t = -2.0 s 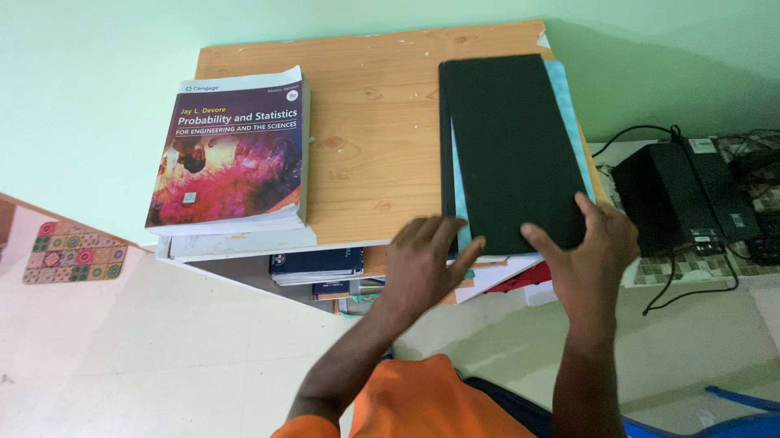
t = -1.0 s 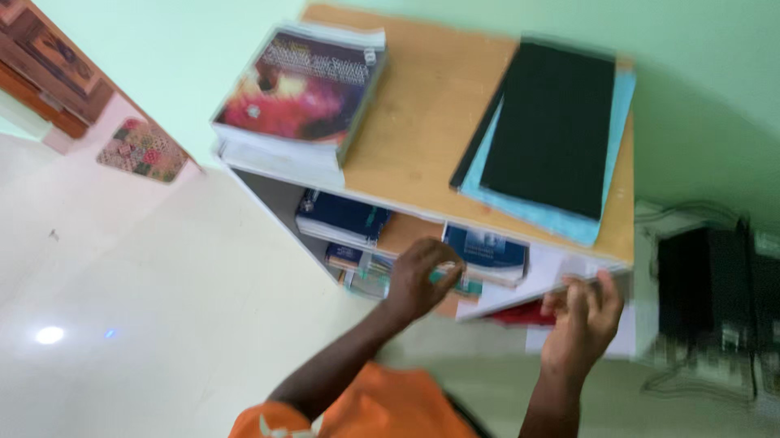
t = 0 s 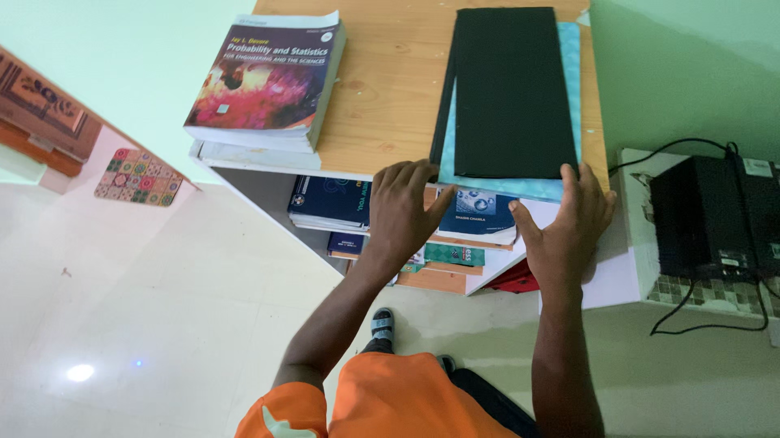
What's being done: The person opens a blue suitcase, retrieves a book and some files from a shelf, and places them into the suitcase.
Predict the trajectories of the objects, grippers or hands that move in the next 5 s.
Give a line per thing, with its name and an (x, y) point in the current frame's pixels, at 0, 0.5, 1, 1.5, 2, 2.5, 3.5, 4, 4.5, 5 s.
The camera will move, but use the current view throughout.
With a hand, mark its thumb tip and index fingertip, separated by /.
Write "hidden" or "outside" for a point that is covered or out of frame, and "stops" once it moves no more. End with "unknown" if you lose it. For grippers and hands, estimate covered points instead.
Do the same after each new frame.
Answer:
Probability and Statistics textbook: (266, 75) (266, 75) (260, 74) (245, 146) (291, 208) (325, 282) (437, 423) outside outside outside
left hand: (451, 191)/(431, 173) (266, 148)/(232, 132) (231, 120)/(201, 106) (195, 202)/(173, 177) (241, 248)/(257, 227) (286, 302)/(298, 297) (408, 377)/(420, 373) (429, 406)/(427, 400) outside outside
right hand: (514, 206)/(567, 168) (442, 219)/(460, 196) (268, 165)/(288, 115) (287, 238)/(314, 212) (309, 259)/(335, 239) (333, 333)/(347, 328) outside outside outside outside

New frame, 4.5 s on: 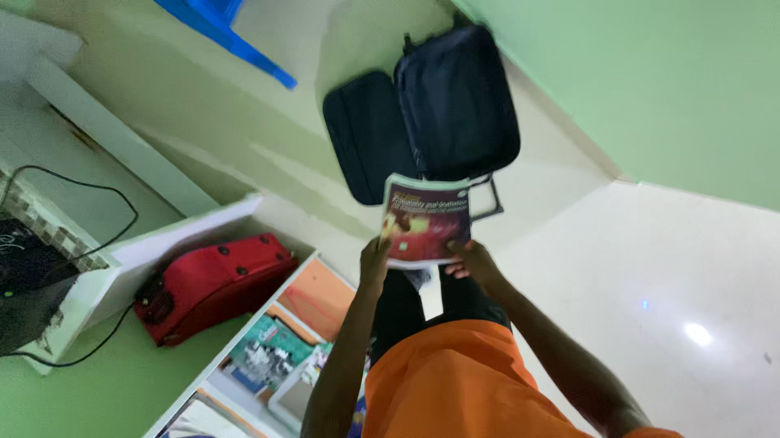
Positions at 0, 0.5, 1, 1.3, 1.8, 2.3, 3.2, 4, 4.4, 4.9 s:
Probability and Statistics textbook: (427, 220) (441, 208) (451, 154) (465, 146) (459, 145) (460, 147) (459, 146) (460, 148) (442, 151) (442, 151)
left hand: (388, 239)/(393, 240) (402, 217)/(403, 221) (419, 159)/(414, 155) (434, 138)/(438, 133) (436, 138)/(438, 133) (435, 136)/(442, 125) (436, 148)/(442, 124) (448, 148)/(451, 133) (429, 205)/(427, 197) (354, 300)/(349, 297)
right hand: (452, 243)/(459, 252) (461, 230)/(460, 242) (460, 181)/(455, 186) (451, 170)/(445, 177) (468, 141)/(485, 126) (470, 149)/(495, 137) (464, 155)/(490, 134) (465, 152)/(474, 138) (427, 180)/(435, 174) (383, 281)/(389, 275)

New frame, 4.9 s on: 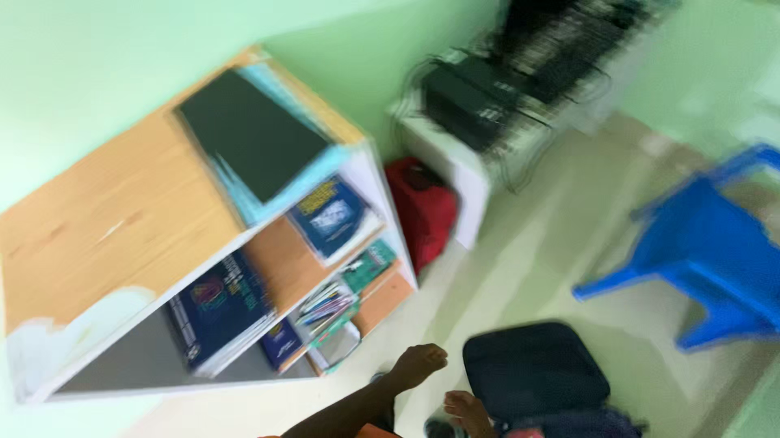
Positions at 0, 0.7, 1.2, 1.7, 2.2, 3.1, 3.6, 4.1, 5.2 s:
stack of black and light blue files: (253, 136) (253, 136) (258, 137) (276, 195) (276, 203) (313, 233) (419, 339) outside outside
left hand: (448, 363)/(445, 357) (289, 292)/(300, 288) (281, 277)/(291, 273) (239, 269)/(281, 251) (278, 271)/(307, 271) (285, 317)/(300, 315) (361, 357)/(370, 358) (499, 395)/(508, 388) (591, 413)/(602, 400)
right hand: (446, 386)/(442, 390) (302, 230)/(313, 195) (306, 200)/(285, 170) (315, 270)/(304, 245) (335, 300)/(341, 240) (349, 299)/(393, 269) (422, 384)/(434, 381) outside outside

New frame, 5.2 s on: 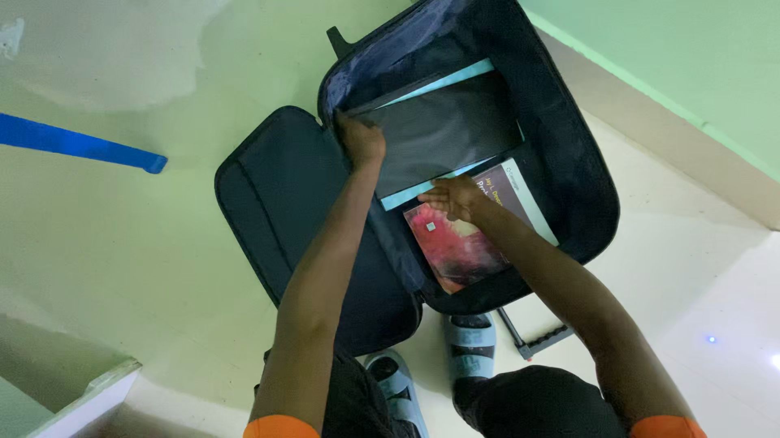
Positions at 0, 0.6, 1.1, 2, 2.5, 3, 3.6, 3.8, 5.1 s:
stack of black and light blue files: (436, 134) (437, 127) (439, 128) (434, 115) (439, 129) (445, 131) (450, 139) (450, 137) (499, 184)
left hand: (362, 120)/(335, 104) (401, 141)/(362, 112) (411, 154)/(391, 125) (416, 181)/(404, 121) (422, 125)/(399, 108) (412, 132)/(381, 110) (410, 116)/(379, 104) (400, 109)/(377, 105) (457, 193)/(443, 174)
right hand: (434, 180)/(431, 184) (442, 160)/(439, 164) (443, 155)/(441, 156) (439, 150)/(437, 150) (453, 147)/(448, 158) (461, 152)/(454, 160) (471, 157)/(458, 171) (470, 157)/(457, 170) (524, 177)/(508, 189)

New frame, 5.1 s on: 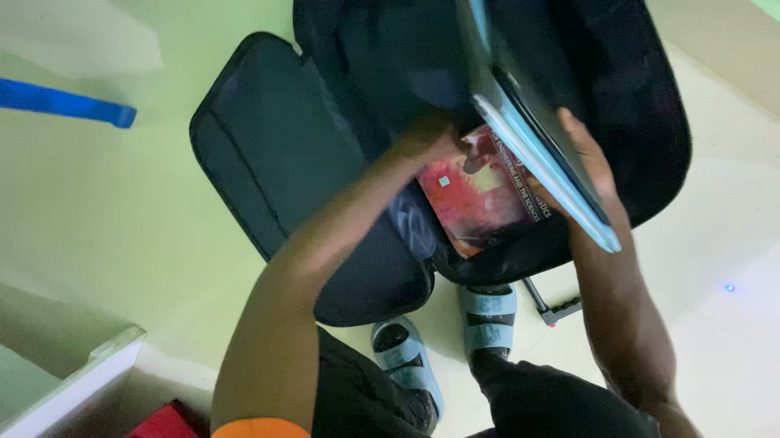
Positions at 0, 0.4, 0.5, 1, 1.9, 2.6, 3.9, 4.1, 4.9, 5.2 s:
Probability and Statistics textbook: (487, 189) (495, 184) (498, 175) (430, 30) (448, 74) (439, 63) (401, 48) (399, 48) (404, 69) (421, 76)
stack of black and light blue files: (530, 122) (581, 132) (646, 129) (616, 168) (560, 152) (563, 164) (480, 141) (483, 142) (455, 147) (464, 162)
left hand: (474, 139)/(457, 117) (497, 152)/(482, 157) (495, 143)/(489, 152) (407, 9)/outside (418, 72)/(384, 49) (408, 56)/(412, 59) (403, 50)/(394, 54) (412, 45)/(400, 47) (395, 29)/(394, 47) (397, 30)/(396, 48)
right hand: (564, 111)/(543, 127) (598, 141)/(564, 144) (614, 139)/(582, 146) (648, 153)/(612, 158) (623, 160)/(584, 158) (630, 153)/(597, 154) (518, 129)/(530, 118) (516, 130)/(534, 105) (491, 157)/(514, 103) (494, 157)/(503, 97)

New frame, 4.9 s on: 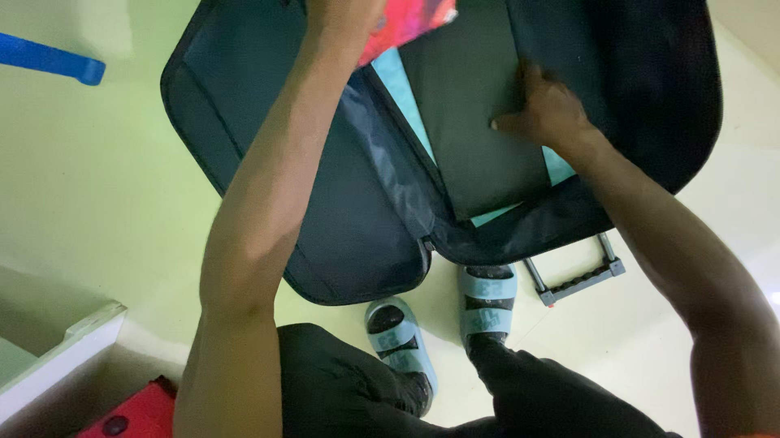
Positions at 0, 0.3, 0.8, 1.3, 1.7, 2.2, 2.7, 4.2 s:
Probability and Statistics textbook: (408, 15) (425, 25) (439, 28) (462, 36) (450, 63) (476, 55) (473, 71) (500, 127)
stack of black and light blue files: (466, 107) (475, 125) (476, 130) (504, 167) stops
right hand: (500, 126)/(530, 65) (503, 127)/(518, 57) (487, 143)/(527, 81) (574, 21)/(536, 10) (502, 78)/(490, 79) (547, 43)/(497, 42) (514, 76)/(500, 72) (514, 173)/(497, 170)

